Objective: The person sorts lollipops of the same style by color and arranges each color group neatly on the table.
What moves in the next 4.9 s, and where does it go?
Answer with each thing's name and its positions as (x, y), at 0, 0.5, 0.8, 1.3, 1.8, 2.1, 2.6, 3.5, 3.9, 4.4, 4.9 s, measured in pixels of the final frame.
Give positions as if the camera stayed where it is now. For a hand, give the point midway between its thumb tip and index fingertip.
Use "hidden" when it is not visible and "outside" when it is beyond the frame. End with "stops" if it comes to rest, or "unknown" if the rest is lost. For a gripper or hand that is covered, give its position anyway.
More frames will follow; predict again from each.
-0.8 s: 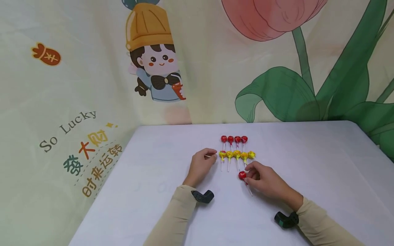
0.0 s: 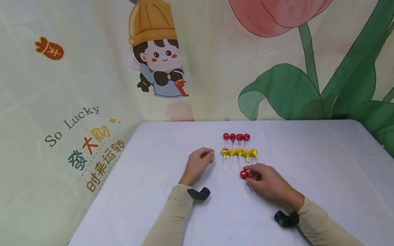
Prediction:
red lollipop with white stick: (245, 176) (246, 179) (247, 180) (249, 181) (250, 178) (251, 175) (256, 166) (265, 152) (266, 145) (264, 137) (259, 135)
right hand: (233, 174) (234, 176) (234, 178) (236, 179) (236, 175) (237, 172) (242, 164) (251, 149) (252, 141) (251, 132) (247, 131)

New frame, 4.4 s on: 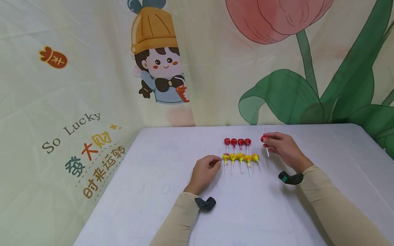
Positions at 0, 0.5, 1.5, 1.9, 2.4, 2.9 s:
red lollipop with white stick: (265, 141) (260, 139) (255, 143) stops
right hand: (252, 136) (248, 136) (243, 139) stops

